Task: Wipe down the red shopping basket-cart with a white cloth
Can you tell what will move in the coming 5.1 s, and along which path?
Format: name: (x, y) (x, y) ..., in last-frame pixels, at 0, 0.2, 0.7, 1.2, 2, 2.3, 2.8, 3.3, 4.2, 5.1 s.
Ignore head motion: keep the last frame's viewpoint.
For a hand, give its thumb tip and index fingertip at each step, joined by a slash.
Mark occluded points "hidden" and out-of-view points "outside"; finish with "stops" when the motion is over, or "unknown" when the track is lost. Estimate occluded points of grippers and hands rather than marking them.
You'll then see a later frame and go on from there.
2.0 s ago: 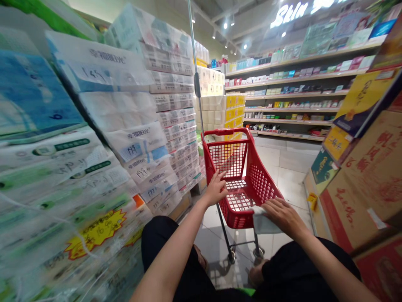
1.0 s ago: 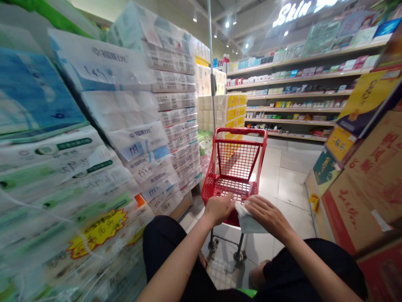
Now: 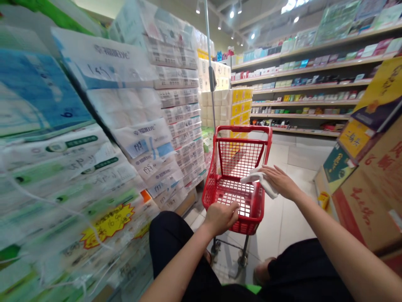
red shopping basket-cart: (236, 181) (235, 182) (236, 180) (242, 177) (240, 176) (243, 175) (240, 176) (243, 176) (242, 174) (249, 172)
white cloth: (262, 180) (260, 183) (259, 220) (267, 212) (266, 212) (252, 217) (267, 213) (251, 217) (228, 204) (254, 207)
left hand: (236, 211)/(235, 210) (235, 212)/(237, 207) (242, 210)/(243, 199) (240, 208)/(235, 206) (245, 216)/(243, 197) (256, 222)/(250, 200) (246, 212)/(246, 196) (251, 216)/(246, 195) (249, 210)/(249, 206) (263, 201)/(260, 196)
right hand: (265, 178)/(258, 173) (265, 183)/(258, 177) (260, 223)/(254, 215) (264, 208)/(261, 204) (268, 209)/(264, 203) (247, 211)/(243, 206) (270, 211)/(262, 203) (244, 210)/(238, 204) (257, 206)/(254, 206) (264, 201)/(261, 204)

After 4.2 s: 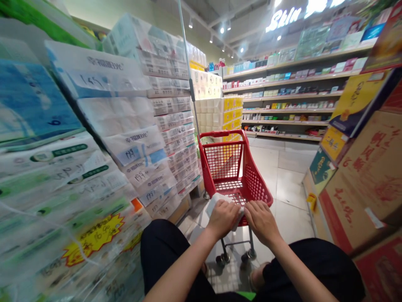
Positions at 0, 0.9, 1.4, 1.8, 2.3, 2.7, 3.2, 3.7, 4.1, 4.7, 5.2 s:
white cloth: (221, 209) (247, 210) (244, 199) (231, 190) (229, 193) (220, 191) (208, 183) (243, 201) (204, 182) (238, 199) (235, 196)
left hand: (241, 214)/(241, 210) (255, 205)/(251, 200) (247, 191)/(244, 188) (232, 182)/(230, 181) (233, 187)/(229, 185) (219, 185)/(221, 180) (211, 176)/(209, 173) (240, 199)/(242, 189) (201, 176)/(204, 169) (239, 194)/(238, 189) (237, 190)/(236, 185)
right hand: (249, 210)/(246, 210) (255, 205)/(253, 207) (267, 201)/(262, 203) (267, 199)/(265, 204) (251, 195)/(255, 199) (260, 196)/(267, 200) (259, 196)/(267, 201) (256, 198)/(261, 202) (256, 197)/(263, 202) (255, 200)/(261, 206) (249, 204)/(251, 198)

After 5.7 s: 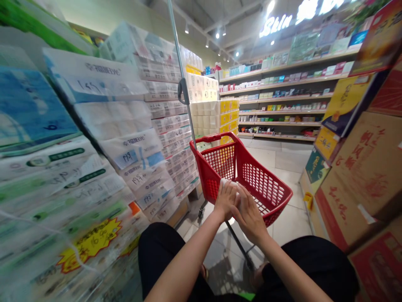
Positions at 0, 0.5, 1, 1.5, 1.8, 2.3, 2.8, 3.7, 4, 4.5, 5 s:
red shopping basket-cart: (237, 178) (234, 180) (226, 182) (223, 185) (223, 182) (222, 183) (224, 183) (219, 182) (218, 182) (217, 182) (221, 181)
white cloth: (231, 190) (218, 185) (212, 204) (221, 223) (224, 230) (250, 216) (229, 227) (225, 226) (223, 227) (237, 186) (229, 217)
left hand: (239, 196)/(239, 188) (216, 188)/(221, 188) (213, 211)/(217, 203) (234, 218)/(235, 199) (214, 201)/(216, 193) (218, 208)/(215, 212) (219, 205)/(219, 212) (203, 200)/(201, 209) (213, 206)/(211, 213) (223, 214)/(214, 216) (217, 208)/(213, 213)
right hand: (233, 207)/(238, 187) (263, 205)/(258, 203) (244, 212)/(242, 204) (242, 210)/(237, 198) (218, 212)/(219, 208) (247, 215)/(243, 211) (222, 215)/(224, 215) (222, 220)/(221, 217) (221, 220)/(217, 216) (239, 179)/(237, 178) (228, 214)/(227, 214)

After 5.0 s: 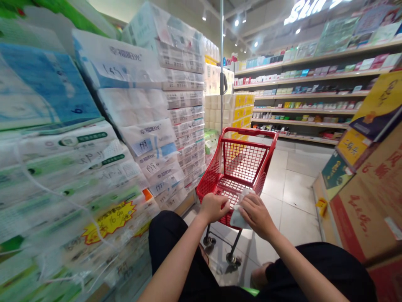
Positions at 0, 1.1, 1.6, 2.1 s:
red shopping basket-cart: (234, 177) (250, 180) (249, 177) (251, 173)
white cloth: (241, 213) (245, 223) (256, 191) (244, 189)
left hand: (229, 203)/(224, 208) (227, 203)/(225, 208) (218, 189)/(219, 193) (233, 190)/(229, 191)
right hand: (240, 211)/(239, 210) (243, 215)/(243, 214) (257, 185)/(257, 185) (244, 183)/(244, 183)

